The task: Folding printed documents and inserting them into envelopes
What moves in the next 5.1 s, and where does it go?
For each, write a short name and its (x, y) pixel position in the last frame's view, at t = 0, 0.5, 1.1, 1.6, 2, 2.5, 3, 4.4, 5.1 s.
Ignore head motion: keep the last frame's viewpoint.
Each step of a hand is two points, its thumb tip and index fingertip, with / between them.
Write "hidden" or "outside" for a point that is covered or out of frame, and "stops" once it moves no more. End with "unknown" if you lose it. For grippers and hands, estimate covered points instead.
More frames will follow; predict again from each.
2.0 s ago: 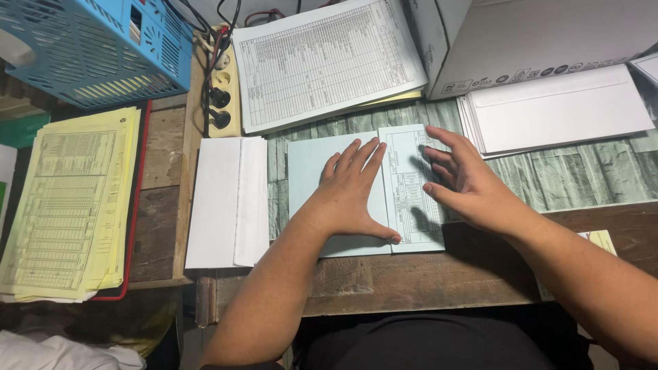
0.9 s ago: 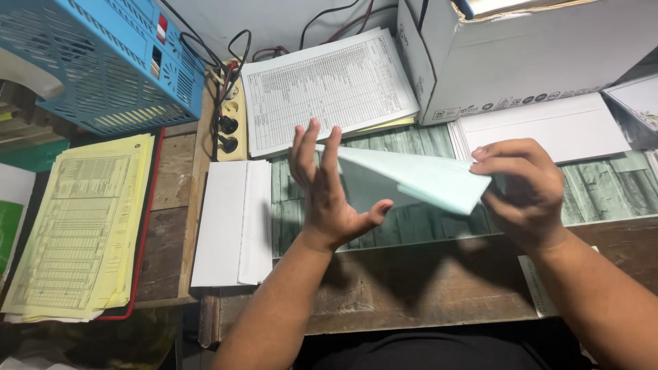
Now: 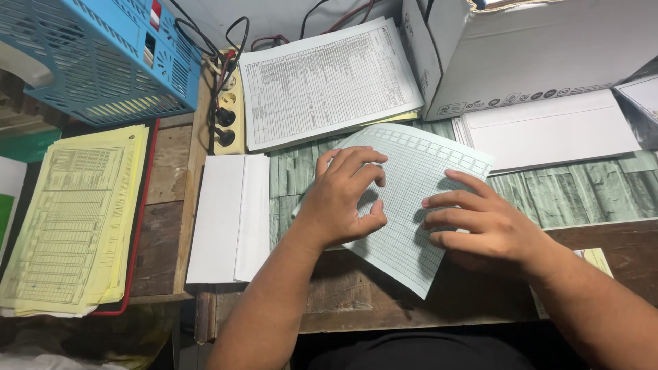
light blue printed form: (396, 203) (394, 205) (392, 199) (392, 196) (391, 196) (388, 199) (381, 201) (374, 203) (374, 203)
left hand: (379, 209)/(377, 188) (389, 214)/(391, 190) (397, 225)/(400, 185) (397, 224)/(399, 184) (400, 223)/(403, 186) (386, 220)/(391, 190) (371, 197)/(377, 154) (383, 240)/(376, 176) (383, 242)/(376, 176)
right hand: (434, 247)/(434, 243) (453, 208)/(453, 206) (473, 167)/(478, 155) (456, 177)/(454, 162) (438, 201)/(440, 156) (418, 214)/(414, 178) (412, 209)/(404, 186) (408, 233)/(402, 174) (409, 235)/(404, 177)

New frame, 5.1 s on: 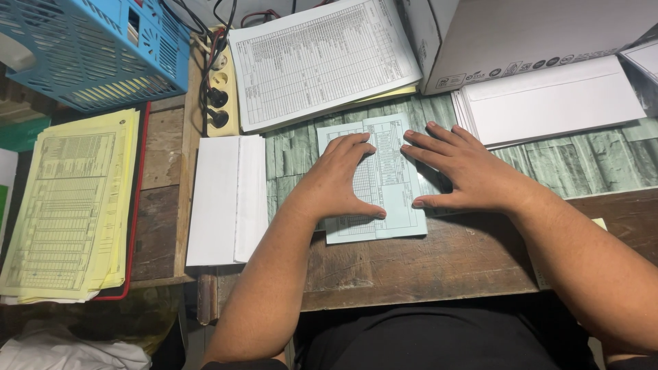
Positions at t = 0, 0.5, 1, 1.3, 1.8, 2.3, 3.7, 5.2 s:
light blue printed form: (372, 179) (372, 179) (371, 179) (372, 179) (370, 179) (370, 179) (374, 177) (394, 176)
right hand: (409, 210)/(403, 152) (408, 210)/(404, 152) (408, 210)/(403, 152) (408, 212)/(404, 152) (413, 245)/(398, 151) (396, 194)/(402, 134) (405, 158)/(432, 87) (417, 177)/(410, 162)

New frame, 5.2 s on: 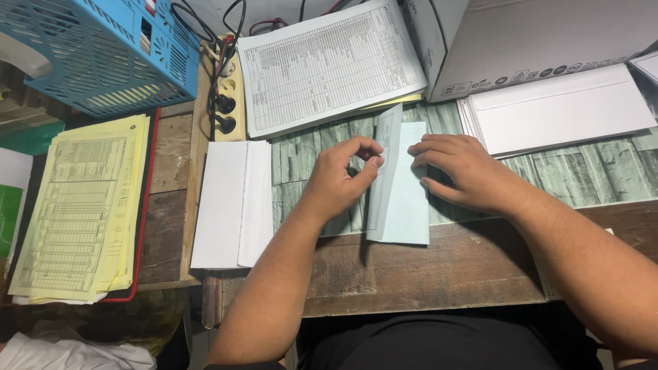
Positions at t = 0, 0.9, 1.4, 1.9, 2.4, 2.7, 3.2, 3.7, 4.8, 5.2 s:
left hand: (380, 160)/(380, 155) (391, 197)/(402, 163) (401, 203)/(404, 160) (406, 205)/(407, 158) (406, 209)/(408, 158) (408, 210)/(408, 158) (412, 222)/(405, 153) (413, 226)/(393, 143) (423, 202)/(374, 136) (400, 287)/(384, 196)
right hand: (420, 184)/(414, 170) (421, 205)/(417, 145) (423, 208)/(415, 143) (422, 209)/(414, 143) (421, 211)/(414, 144) (421, 210)/(416, 144) (421, 212)/(415, 148) (419, 210)/(400, 151) (407, 209)/(398, 159) (400, 208)/(398, 160)

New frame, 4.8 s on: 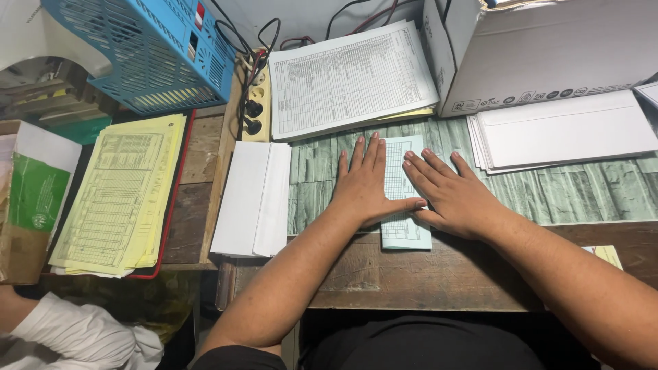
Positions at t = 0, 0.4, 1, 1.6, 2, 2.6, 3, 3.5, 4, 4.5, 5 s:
light blue printed form: (406, 191) (404, 191) (397, 187) (395, 176) (393, 180) (399, 213) (409, 225) stops
white envelope: (566, 129) (566, 129) (566, 129) (561, 132) (500, 117) (397, 162) (390, 146) (376, 151) (391, 160) (386, 161) (392, 167)
left hand: (424, 203)/(384, 143) (398, 279)/(389, 197) (402, 250)/(407, 206) (420, 214)/(426, 192) (419, 207)/(422, 181) (428, 212)/(392, 221) (429, 221)/(404, 242) (379, 168)/(368, 145) (384, 157)/(382, 144) (377, 156)/(351, 139) (371, 180)/(375, 146)
right hand: (410, 212)/(405, 166) (404, 210)/(405, 167) (412, 201)/(402, 158) (549, 173)/(536, 130) (523, 141)/(515, 124) (432, 187)/(432, 131) (423, 192)/(422, 160) (415, 203)/(414, 159) (420, 196)/(419, 172) (425, 196)/(412, 159) (418, 181)/(408, 155)

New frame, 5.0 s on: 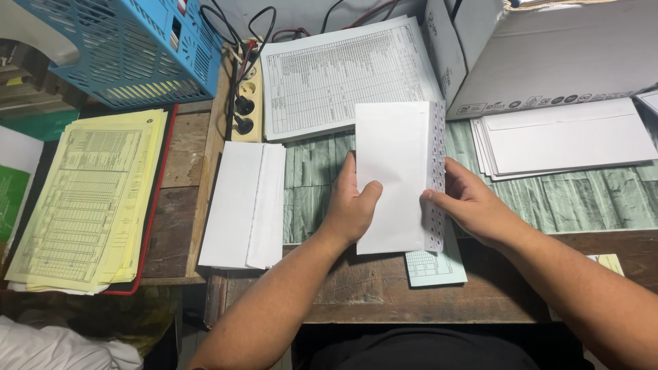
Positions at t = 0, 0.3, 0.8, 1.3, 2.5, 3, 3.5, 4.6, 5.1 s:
light blue printed form: (436, 263) (436, 263) (436, 263) (436, 263) (438, 241) (494, 189) (494, 177) (442, 170) (436, 172)
white envelope: (397, 177) (410, 180) (420, 182) (407, 184) (377, 167) (383, 160) (404, 165) (387, 165) (379, 165)
left hand: (375, 190)/(378, 154) (376, 186)/(354, 139) (416, 211)/(381, 139) (386, 202)/(363, 133) (375, 194)/(353, 131) (395, 186)/(345, 123) (417, 196)/(365, 125) (395, 194)/(339, 127) (396, 194)/(335, 129)
right hand: (424, 192)/(413, 164) (434, 193)/(427, 179) (421, 199)/(417, 191) (425, 197)/(422, 185) (432, 228)/(426, 207) (549, 187)/(469, 167) (500, 194)/(418, 155) (437, 179)/(429, 156) (441, 190)/(456, 127)

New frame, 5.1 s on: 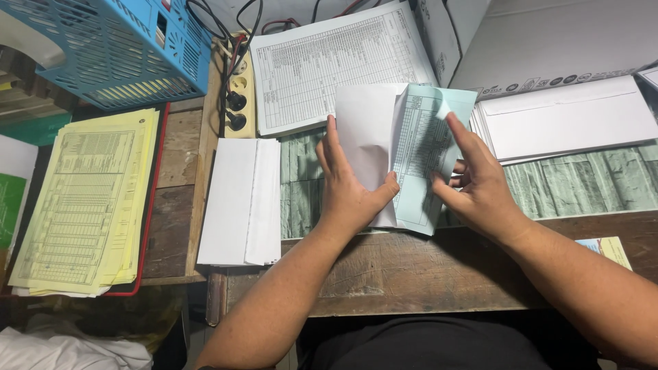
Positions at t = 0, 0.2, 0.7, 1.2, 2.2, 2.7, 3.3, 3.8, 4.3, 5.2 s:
light blue printed form: (428, 158) (427, 158) (427, 159) (430, 159) (444, 147) hidden hidden hidden hidden hidden
white envelope: (370, 154) (369, 154) (372, 155) (370, 153) (405, 162) (410, 167) (404, 162) (383, 168) (269, 196) (234, 208)
left hand: (393, 184)/(329, 119) (391, 184)/(329, 122) (395, 186)/(330, 121) (397, 184)/(324, 117) (376, 167)/(356, 126) (395, 178)/(373, 123) (389, 177)/(356, 120) (420, 210)/(356, 125) (297, 222)/(261, 164) (334, 130)/(346, 98)
right hand: (439, 178)/(453, 112) (435, 180)/(469, 113) (435, 174)/(439, 123) (434, 176)/(447, 115) (446, 168)/(475, 109) (438, 176)/(440, 126) (467, 149)/(491, 107) (435, 192)/(400, 173) (435, 209)/(396, 189) (434, 223)/(406, 206)

